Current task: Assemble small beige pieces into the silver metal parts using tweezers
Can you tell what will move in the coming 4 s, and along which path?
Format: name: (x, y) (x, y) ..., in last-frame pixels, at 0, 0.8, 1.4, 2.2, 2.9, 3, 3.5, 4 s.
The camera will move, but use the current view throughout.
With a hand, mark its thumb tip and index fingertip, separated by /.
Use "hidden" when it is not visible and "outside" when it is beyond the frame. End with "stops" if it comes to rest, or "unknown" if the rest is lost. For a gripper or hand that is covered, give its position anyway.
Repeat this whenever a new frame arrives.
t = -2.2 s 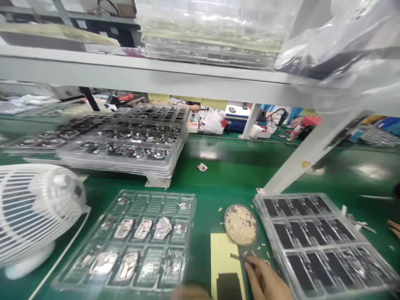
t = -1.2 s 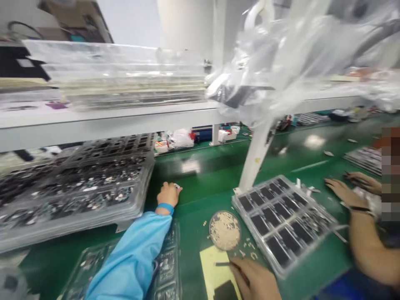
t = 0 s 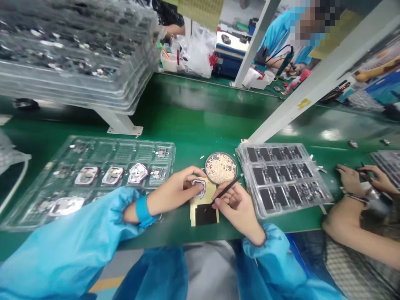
black tweezers: (225, 191) (234, 192) (226, 198) (231, 202) (231, 205) (233, 204) (239, 204) (237, 201)
silver and purple metal casing: (199, 188) (198, 189) (198, 188) (200, 188) (204, 196) (205, 197) (202, 189) (202, 187)
left hand: (205, 185)/(206, 179) (203, 187)/(205, 184) (202, 186)/(204, 182) (205, 189)/(208, 181) (208, 200)/(214, 188) (208, 200)/(214, 189) (207, 188)/(210, 179) (204, 183)/(210, 176)
right hand: (215, 198)/(219, 190) (222, 196)/(228, 192) (217, 198)/(217, 195) (218, 201)/(220, 197) (218, 203)/(220, 201) (219, 202)/(220, 200) (226, 203)/(228, 198) (224, 202)/(227, 196)

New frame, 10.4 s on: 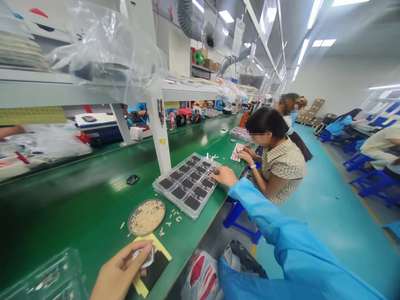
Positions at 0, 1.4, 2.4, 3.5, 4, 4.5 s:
silver and purple metal casing: (144, 257) (86, 250) (103, 240) (101, 240) (107, 240) (111, 243)
small circuit board: hidden (107, 246) (117, 239) (115, 240) hidden hidden
left hand: (152, 248)/(152, 244) (94, 243)/(111, 235) (120, 245)/(115, 229) (121, 241)/(117, 228) (123, 242)/(123, 230) (124, 244)/(124, 236)
right hand: (210, 176)/(215, 176) (115, 243)/(125, 241) (120, 232)/(131, 234) (119, 235)/(126, 225) (114, 246)/(127, 238) (112, 247)/(129, 240)

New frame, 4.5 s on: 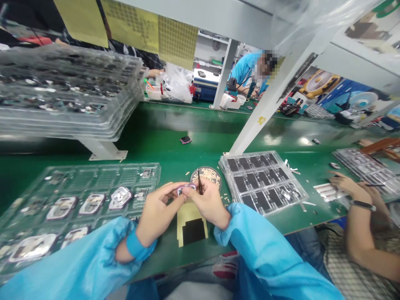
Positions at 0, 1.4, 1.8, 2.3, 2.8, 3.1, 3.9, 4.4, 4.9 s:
black tweezers: (200, 182) (193, 188) (206, 175) (205, 182) (207, 200) (223, 203) (220, 205) (236, 208) (228, 218)
silver and purple metal casing: (186, 191) (179, 189) (182, 188) (166, 168) (147, 144) stops
silver and purple metal casing: (186, 140) (186, 140) (186, 140) (186, 140) (185, 179) (180, 225) (191, 221) stops
left hand: (188, 193)/(189, 185) (183, 190)/(188, 182) (183, 189)/(185, 181) (173, 142)/(168, 130) (189, 163)/(191, 164) (200, 209)/(197, 204) (195, 209)/(200, 207) (198, 207)/(198, 201) (200, 210)/(193, 204)
right hand: (181, 189)/(191, 191) (190, 190)/(187, 188) (203, 179)/(202, 176) (200, 181)/(201, 187) (209, 187)/(208, 194) (219, 206)/(217, 206) (213, 207)/(213, 206) (234, 207)/(232, 206) (215, 218)/(214, 217)

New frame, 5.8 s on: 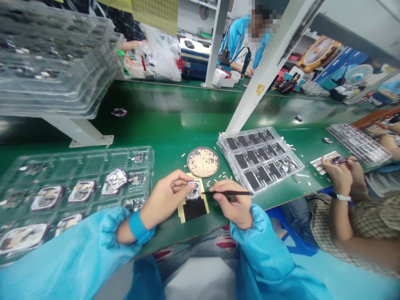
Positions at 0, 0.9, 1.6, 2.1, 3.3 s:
black tweezers: (227, 193) (278, 194) (298, 164) (234, 186) (216, 191)
small circuit board: hidden hidden hidden (213, 190) (201, 199)
left hand: (197, 185)/(193, 182) (201, 189)/(192, 173) (200, 184)/(194, 176) (194, 178)/(195, 180) (197, 184)/(194, 179)
right hand: (215, 194)/(215, 192) (279, 184)/(262, 191) (288, 166)/(293, 168) (218, 192)/(219, 193) (207, 197)/(210, 198)

